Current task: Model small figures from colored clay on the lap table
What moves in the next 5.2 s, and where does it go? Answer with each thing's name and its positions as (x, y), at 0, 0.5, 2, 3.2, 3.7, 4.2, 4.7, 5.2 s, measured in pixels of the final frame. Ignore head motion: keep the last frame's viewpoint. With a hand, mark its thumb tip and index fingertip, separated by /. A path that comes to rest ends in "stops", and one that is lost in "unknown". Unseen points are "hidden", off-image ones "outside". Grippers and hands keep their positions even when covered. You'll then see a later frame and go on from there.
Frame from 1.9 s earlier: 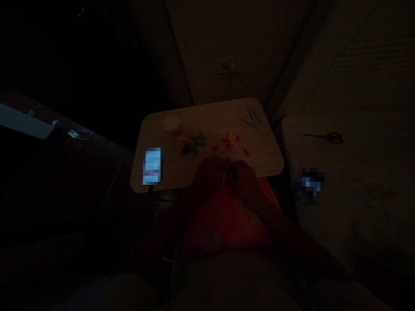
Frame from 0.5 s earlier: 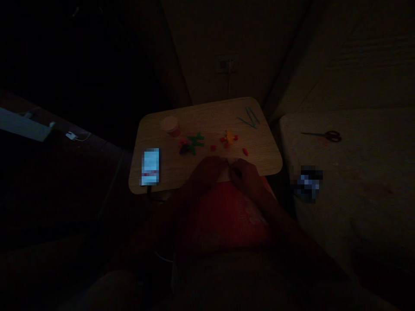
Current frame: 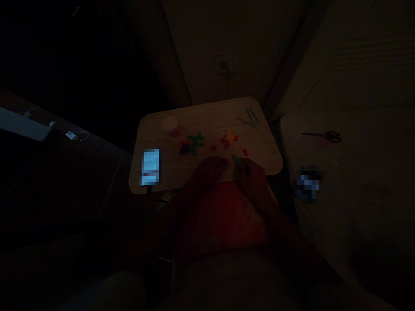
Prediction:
teal plastic clay knife: (237, 161) (230, 163) (241, 158) (229, 165) (228, 165) (231, 163) (234, 161) (229, 161)
left hand: (222, 171)/(230, 164) (222, 171)/(228, 165) (225, 166)/(230, 158) (225, 170)/(230, 168) (223, 171)/(229, 168) (224, 171)/(228, 167) (227, 162)/(227, 162) (222, 166)/(228, 161)
right hand: (242, 165)/(236, 161) (234, 168)/(235, 167) (246, 164)/(246, 163) (230, 171)/(231, 172) (230, 171)/(230, 172) (235, 170)/(236, 170) (237, 167)/(238, 167) (233, 166)/(232, 168)

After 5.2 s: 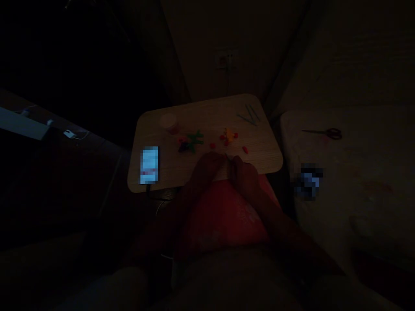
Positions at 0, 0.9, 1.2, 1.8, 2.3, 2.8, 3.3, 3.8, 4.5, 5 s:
teal plastic clay knife: (228, 159) (236, 157) (236, 157) (231, 159) (227, 159) (232, 159) (227, 157) (231, 159) (230, 161) (233, 156)
right hand: (232, 164)/(232, 166) (240, 163)/(240, 162) (240, 163)/(240, 162) (234, 165)/(235, 165) (228, 165)/(229, 166) (235, 164)/(236, 166) (230, 165)/(229, 165) (234, 165)/(235, 165) (231, 166)/(231, 167) (237, 163)/(238, 162)

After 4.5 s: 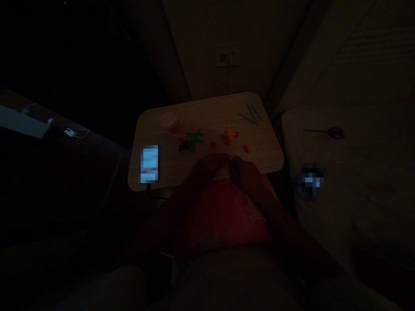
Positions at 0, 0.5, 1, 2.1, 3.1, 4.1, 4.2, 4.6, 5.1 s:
teal plastic clay knife: (230, 160) (234, 156) (235, 156) (227, 157) (229, 159) (228, 157) (228, 157) (242, 150) (239, 153)
left hand: (221, 165)/(229, 160) (221, 162)/(228, 158) (226, 158)/(226, 157) (221, 166)/(228, 158) (225, 163)/(224, 158) stops
right hand: (231, 165)/(231, 166) (238, 162)/(238, 161) (238, 163)/(238, 162) (230, 164)/(229, 164) (234, 155)/(235, 157) (233, 152)/(234, 154) (233, 152)/(234, 155) (251, 145)/(248, 149) (247, 148)/(244, 152)

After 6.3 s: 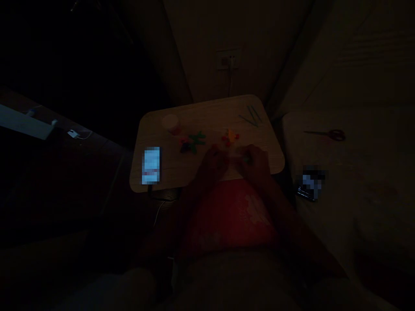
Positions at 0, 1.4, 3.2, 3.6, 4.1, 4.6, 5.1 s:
teal plastic clay knife: (245, 159) (236, 168) (261, 158) (262, 158) (255, 142) (249, 134) (251, 133)
small red clay piece: (229, 160) (226, 163) (233, 159) (236, 155) (238, 143) (238, 140) (237, 138)
left hand: (227, 162)/(228, 156) (227, 164)/(228, 159) (236, 167)/(236, 163) (237, 156)/(232, 156) (222, 139)/(226, 136) (232, 142)/(230, 136) (232, 133)/(224, 129)
right hand: (235, 157)/(240, 155) (231, 167)/(230, 161) (237, 158)/(234, 162) (235, 156)/(234, 157) (240, 142)/(240, 146) (241, 139)/(241, 144) (239, 139)/(240, 143)

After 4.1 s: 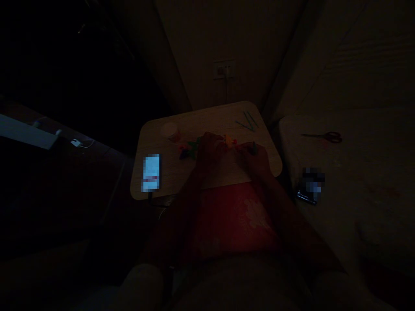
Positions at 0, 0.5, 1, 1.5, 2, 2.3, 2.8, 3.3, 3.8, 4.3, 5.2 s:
teal plastic clay knife: (253, 147) (247, 139) (248, 138) (249, 138) (248, 140) (253, 139) (259, 151) (251, 158) (246, 153) (251, 155) (249, 160)
yellow and red clay figure: (229, 143) (230, 141) (228, 135) (231, 135) (232, 134) (228, 135) (230, 141) stops
oblong red clay lump: (245, 155) (245, 155) (245, 155) (245, 155) (245, 155) (245, 155) (245, 155) (242, 156) (237, 153) (236, 155) (231, 159)
round red clay lump: hidden hidden hidden hidden hidden hidden hidden hidden (212, 153) (227, 152) hidden
left hand: (221, 144)/(224, 141) (231, 147)/(228, 141) (229, 139)/(222, 135) (231, 139)/(223, 135) (233, 140)/(224, 136) (227, 138)/(220, 135) (230, 144)/(223, 139) (223, 143)/(217, 137) (213, 155)/(215, 154) (228, 156)/(230, 150) (231, 156)/(230, 159)
right hand: (238, 147)/(239, 151) (239, 145)/(239, 149) (237, 144)/(238, 148) (237, 144)/(238, 147) (235, 144)/(236, 147) (244, 140)/(241, 144) (250, 151)/(251, 153) (242, 156)/(243, 155) (237, 153)/(239, 152) (234, 154)/(233, 158) (229, 160)/(231, 164)

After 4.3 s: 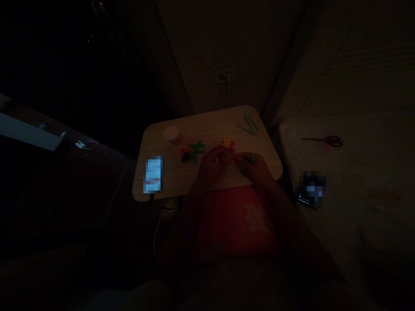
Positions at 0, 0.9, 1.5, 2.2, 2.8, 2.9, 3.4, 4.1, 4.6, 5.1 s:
teal plastic clay knife: (251, 158) (249, 163) (253, 148) (257, 151) stops
oblong red clay lump: (237, 158) (231, 162) (224, 163) (231, 163) (239, 163) (234, 157) (230, 157) (230, 157) (231, 161) (235, 167)
left hand: (229, 160)/(231, 153) (231, 159)/(231, 163) (222, 160)/(223, 157) unknown
right hand: (235, 158)/(234, 162) (229, 163)/(231, 167) (255, 157)/(257, 146) (197, 159)/(228, 135) (260, 133)/(250, 125) (258, 134)/(246, 133) (229, 161)/(232, 163) (234, 162)/(233, 162) (233, 164)/(236, 165) (236, 169)/(235, 169)

